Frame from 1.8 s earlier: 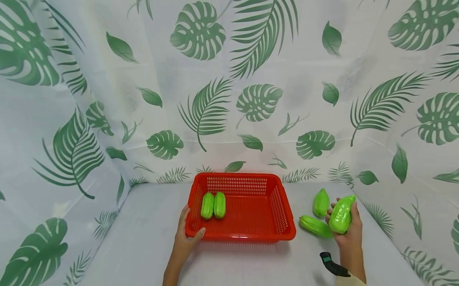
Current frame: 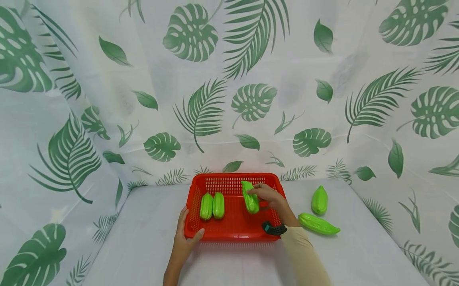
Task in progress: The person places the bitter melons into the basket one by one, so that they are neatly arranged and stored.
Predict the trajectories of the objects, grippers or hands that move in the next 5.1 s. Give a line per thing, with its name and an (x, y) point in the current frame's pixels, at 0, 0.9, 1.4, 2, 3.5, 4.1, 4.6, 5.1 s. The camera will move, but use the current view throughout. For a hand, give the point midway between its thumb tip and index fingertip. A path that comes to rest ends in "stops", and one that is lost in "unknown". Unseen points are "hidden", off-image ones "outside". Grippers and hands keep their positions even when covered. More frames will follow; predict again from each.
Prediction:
green bitter melon: (250, 197) (232, 208) stops
right hand: (257, 190) (239, 203) (238, 201) (240, 199) (240, 198) (254, 178) (315, 169) (355, 202)

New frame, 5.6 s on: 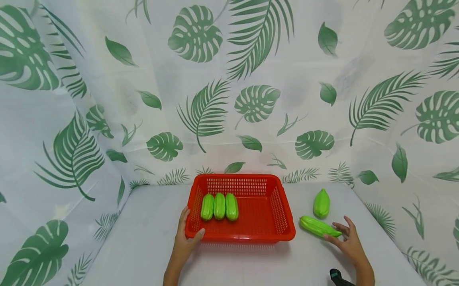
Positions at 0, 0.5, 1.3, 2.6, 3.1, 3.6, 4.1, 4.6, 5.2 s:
green bitter melon: (319, 227) (319, 227) (320, 228) (341, 224) (335, 219) (328, 214) (309, 195) (276, 187) (257, 194)
right hand: (343, 224) (335, 222) (334, 226) (360, 219) unknown

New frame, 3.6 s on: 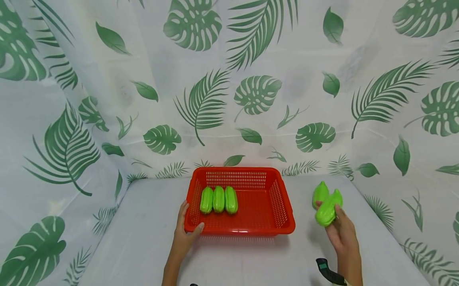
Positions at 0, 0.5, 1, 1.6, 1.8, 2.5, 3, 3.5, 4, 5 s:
green bitter melon: (328, 208) (310, 190) (277, 181) (257, 189) (252, 193) (245, 201) stops
right hand: (341, 200) (320, 182) (286, 176) (262, 186) (257, 189) (251, 197) stops

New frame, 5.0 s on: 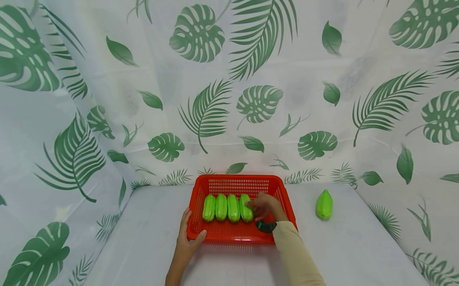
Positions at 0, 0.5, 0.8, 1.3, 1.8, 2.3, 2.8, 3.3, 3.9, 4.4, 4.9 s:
green bitter melon: (324, 205) (324, 205) (324, 205) (324, 205) (324, 205) (325, 203) (325, 202) (331, 199) (337, 190) (319, 191) (302, 191)
right hand: (256, 204) (266, 189) (290, 181) (341, 200) (335, 208) (332, 207) (332, 207) (339, 203) (351, 189) (331, 189) (312, 189)

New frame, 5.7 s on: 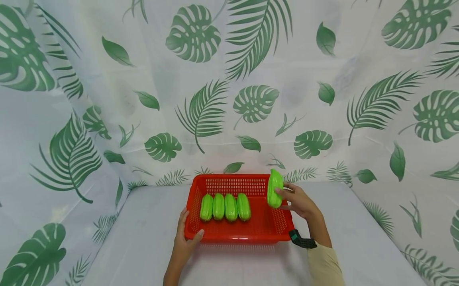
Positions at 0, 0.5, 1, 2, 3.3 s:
green bitter melon: (275, 188) (262, 192) (258, 202) (256, 207) (256, 207)
right hand: (284, 186) (271, 189) (264, 200) (263, 203) (273, 192)

